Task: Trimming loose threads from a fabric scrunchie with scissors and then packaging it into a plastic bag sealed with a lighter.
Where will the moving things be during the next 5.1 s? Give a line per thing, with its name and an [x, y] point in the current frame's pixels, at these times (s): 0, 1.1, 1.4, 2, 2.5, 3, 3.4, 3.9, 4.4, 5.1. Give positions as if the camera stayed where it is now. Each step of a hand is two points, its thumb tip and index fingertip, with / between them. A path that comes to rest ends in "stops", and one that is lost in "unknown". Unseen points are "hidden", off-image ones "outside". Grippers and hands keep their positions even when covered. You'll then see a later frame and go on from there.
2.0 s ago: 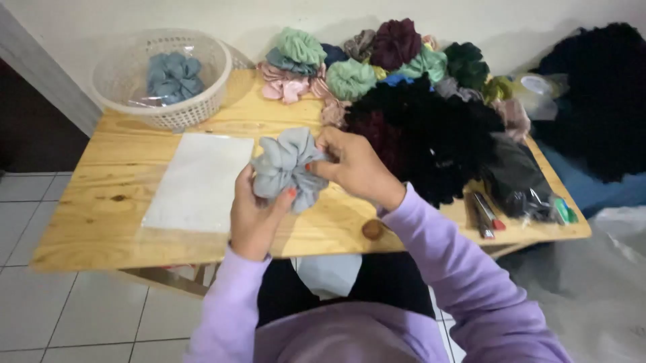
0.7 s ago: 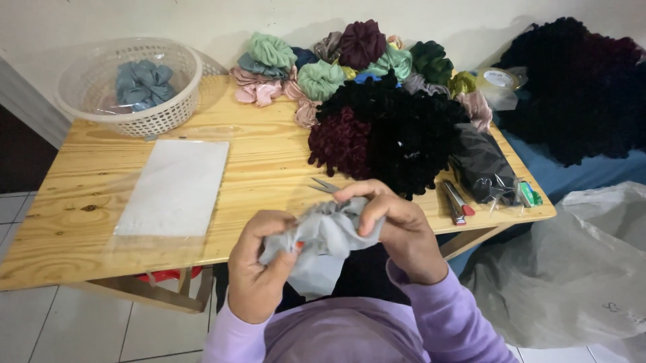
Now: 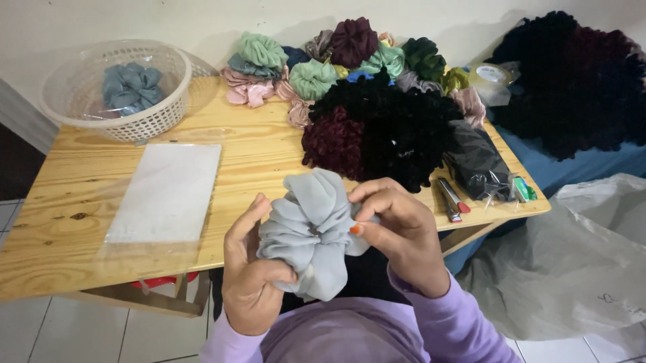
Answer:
light grey fabric scrunchie: [311, 234] [292, 241] [301, 249] [281, 234] [279, 236] [281, 235] [299, 243] [310, 246] [312, 250] [316, 249]
black-handled scissors: [317, 189] [317, 189] [317, 189] [342, 195] [349, 196] [353, 184] [336, 187] [368, 185] [364, 189] [377, 189]
left hand: [290, 258]/[296, 278] [265, 225]/[260, 225] [281, 232]/[276, 224] [254, 242]/[262, 243] [254, 240]/[250, 242] [258, 232]/[248, 230] [284, 245]/[277, 240] [288, 262]/[291, 244] [291, 257]/[300, 224] [288, 259]/[291, 252]
right hand: [354, 224]/[360, 225] [335, 216]/[340, 211] [330, 237]/[324, 187] [349, 226]/[353, 210] [364, 214]/[359, 196] [345, 227]/[335, 193] [314, 230]/[322, 200] [335, 226]/[349, 202] [330, 232]/[344, 206] [342, 229]/[356, 206]

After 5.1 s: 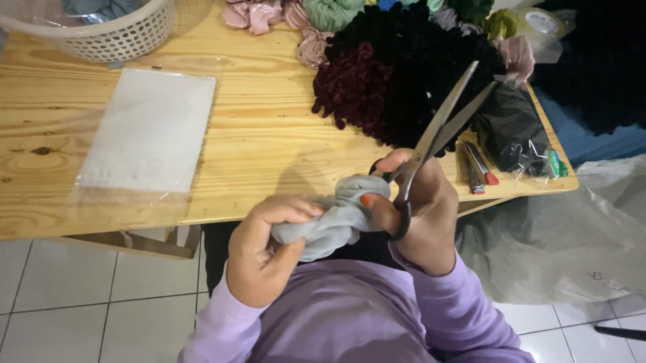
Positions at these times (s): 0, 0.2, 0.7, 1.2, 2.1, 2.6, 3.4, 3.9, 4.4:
light grey fabric scrunchie: [333, 218] [355, 210] [354, 213] [291, 199] [319, 211] [324, 217] [294, 215] [316, 218] [318, 223]
black-handled scissors: [422, 153] [449, 156] [462, 158] [377, 215] [376, 194] [394, 167] [355, 163] [368, 163] [388, 150]
left hand: [299, 227]/[304, 220] [324, 246]/[341, 252] [358, 266]/[362, 265] [278, 212]/[262, 193] [302, 243]/[313, 257] [293, 244]/[303, 227] [284, 206]/[277, 198] [302, 238]/[305, 196] [293, 233]/[273, 233]
right hand: [365, 196]/[385, 170] [379, 195]/[404, 167] [384, 198]/[409, 172] [344, 243]/[358, 166] [344, 227]/[356, 218] [358, 212]/[372, 202] [331, 219]/[350, 161] [345, 201]/[349, 177] [351, 194]/[364, 172]

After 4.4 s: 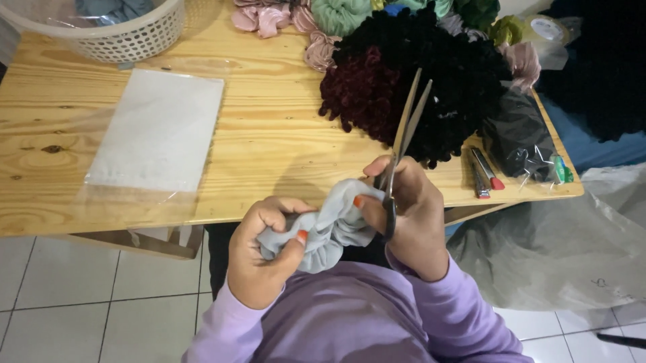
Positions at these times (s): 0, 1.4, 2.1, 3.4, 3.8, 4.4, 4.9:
light grey fabric scrunchie: [325, 226] [305, 231] [320, 245] [320, 216] [325, 220] [278, 203] [316, 213]
black-handled scissors: [398, 155] [358, 180] [346, 202] [390, 190] [386, 189] [333, 233] [361, 183]
left hand: [299, 235]/[281, 235] [277, 215]/[264, 201] [348, 265]/[327, 205] [294, 233]/[300, 245] [304, 246]/[305, 243] [246, 195]/[239, 191] [290, 223]/[293, 208]
right hand: [357, 198]/[371, 177] [342, 219]/[346, 187] [339, 231]/[335, 204] [353, 213]/[367, 191] [350, 212]/[364, 194] [329, 281]/[326, 226] [343, 212]/[350, 192]

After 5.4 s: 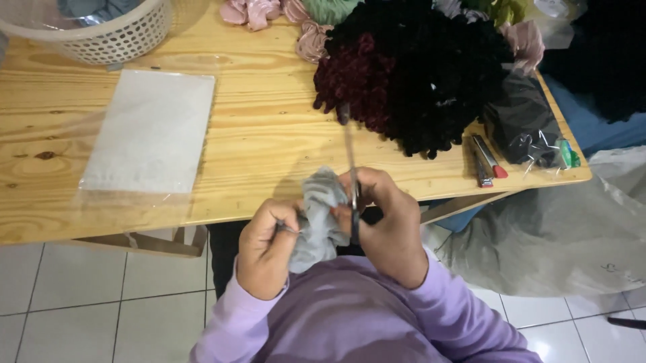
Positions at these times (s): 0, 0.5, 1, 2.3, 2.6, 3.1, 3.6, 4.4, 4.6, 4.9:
light grey fabric scrunchie: [317, 220] [313, 219] [314, 210] [320, 216] [318, 212] [290, 214] [289, 228] [318, 232] [318, 233] [316, 180]
black-handled scissors: [352, 179] [338, 197] [343, 177] [387, 149] [365, 157] [339, 187] [332, 215] [376, 159] [378, 158] [355, 201]
left hand: [292, 223]/[293, 232] [335, 239]/[299, 213] [304, 222]/[304, 224] [293, 228]/[304, 230] [333, 230]/[305, 200] [273, 199]/[270, 199] [252, 205]/[280, 210] [277, 222]/[281, 233] [272, 236]/[288, 226] [294, 219]/[301, 208]
right hand: [335, 208]/[344, 183] [323, 220]/[331, 192] [320, 212]/[335, 175] [342, 203]/[357, 168] [328, 211]/[338, 171] [319, 232]/[321, 183] [319, 255]/[316, 208] [345, 214]/[352, 179] [343, 215]/[353, 180] [357, 207]/[345, 188]

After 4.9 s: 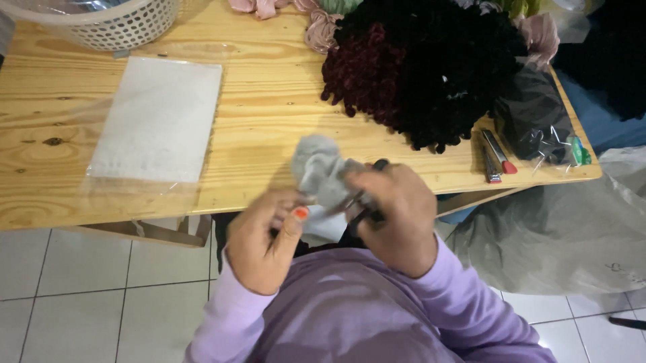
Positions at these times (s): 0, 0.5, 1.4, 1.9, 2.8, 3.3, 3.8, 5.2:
light grey fabric scrunchie: [323, 173] [295, 179] [292, 180] [313, 191] [309, 200] [308, 198] [323, 210] [308, 191]
black-handled scissors: [361, 196] [319, 243] [354, 179] [354, 163] [398, 144] [420, 136] [402, 148] [417, 159]
left hand: [301, 211]/[307, 201] [266, 182]/[277, 173] [265, 192]/[282, 169] [297, 195]/[312, 175] [275, 191]/[293, 172] [293, 201]/[292, 184] [305, 215]/[309, 204] [278, 186]/[282, 167]
right hand: [363, 201]/[352, 182] [312, 247]/[311, 219] [330, 213]/[342, 183] [329, 197]/[349, 159] [350, 191]/[367, 158] [365, 186]/[386, 143] [363, 188]/[379, 153] [353, 202]/[381, 160]

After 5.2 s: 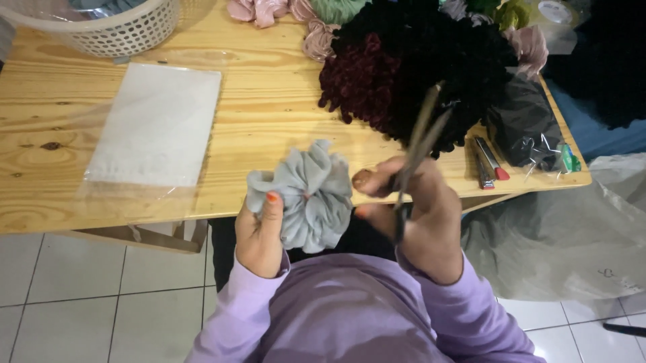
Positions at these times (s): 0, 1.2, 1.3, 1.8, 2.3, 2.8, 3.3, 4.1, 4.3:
light grey fabric scrunchie: [305, 196] [315, 192] [317, 191] [312, 196] [311, 195] [322, 179] [294, 183] [285, 187] [287, 188]
black-handled scissors: [412, 165] [378, 153] [379, 150] [379, 158] [369, 174] [374, 142] [323, 172] [330, 200] [338, 211]
left hand: [276, 190]/[280, 172] [280, 217]/[280, 157] [314, 232]/[278, 163] [313, 215]/[290, 193] [294, 202]/[286, 208] [354, 241]/[290, 172] [272, 192]/[280, 181] [264, 198]/[272, 174] [261, 198]/[269, 172]
right hand: [349, 207]/[376, 166] [345, 203]/[354, 171] [346, 200]/[354, 169] [345, 202]/[359, 160] [340, 211]/[351, 177] [336, 189]/[348, 152] [323, 212]/[322, 163] [330, 222]/[333, 190] [330, 227]/[335, 198]

